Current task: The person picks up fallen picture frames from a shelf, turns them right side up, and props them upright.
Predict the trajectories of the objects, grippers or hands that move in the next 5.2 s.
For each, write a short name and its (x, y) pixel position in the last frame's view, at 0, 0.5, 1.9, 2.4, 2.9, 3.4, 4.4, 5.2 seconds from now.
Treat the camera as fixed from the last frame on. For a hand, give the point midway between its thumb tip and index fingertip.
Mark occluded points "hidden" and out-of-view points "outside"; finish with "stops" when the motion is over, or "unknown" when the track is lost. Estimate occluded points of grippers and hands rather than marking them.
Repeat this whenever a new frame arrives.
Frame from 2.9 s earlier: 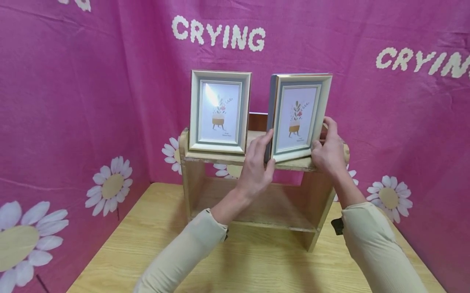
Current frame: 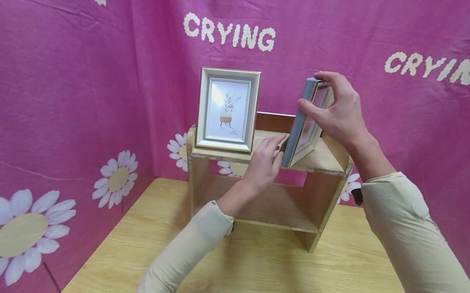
cream and gold picture frame: (305, 122) (304, 122) (315, 123) stops
left hand: (285, 144) (287, 141) (284, 146) (285, 145) (285, 144) (282, 142) (279, 140) (309, 143)

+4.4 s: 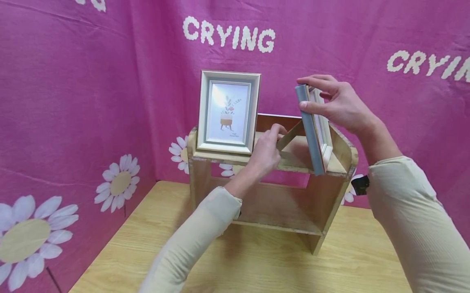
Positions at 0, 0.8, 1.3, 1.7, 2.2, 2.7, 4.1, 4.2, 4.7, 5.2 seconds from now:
cream and gold picture frame: (315, 129) (315, 126) (314, 126) (314, 126) (312, 124) (310, 123) (306, 120) (305, 120) stops
left hand: (280, 141) (311, 145) (312, 140) (303, 139) (291, 136) (286, 132) (276, 126) (275, 126) stops
right hand: (299, 94) (304, 86) (302, 86) (302, 86) (304, 83) (313, 83) (322, 81) (322, 81) (325, 82) (326, 83)

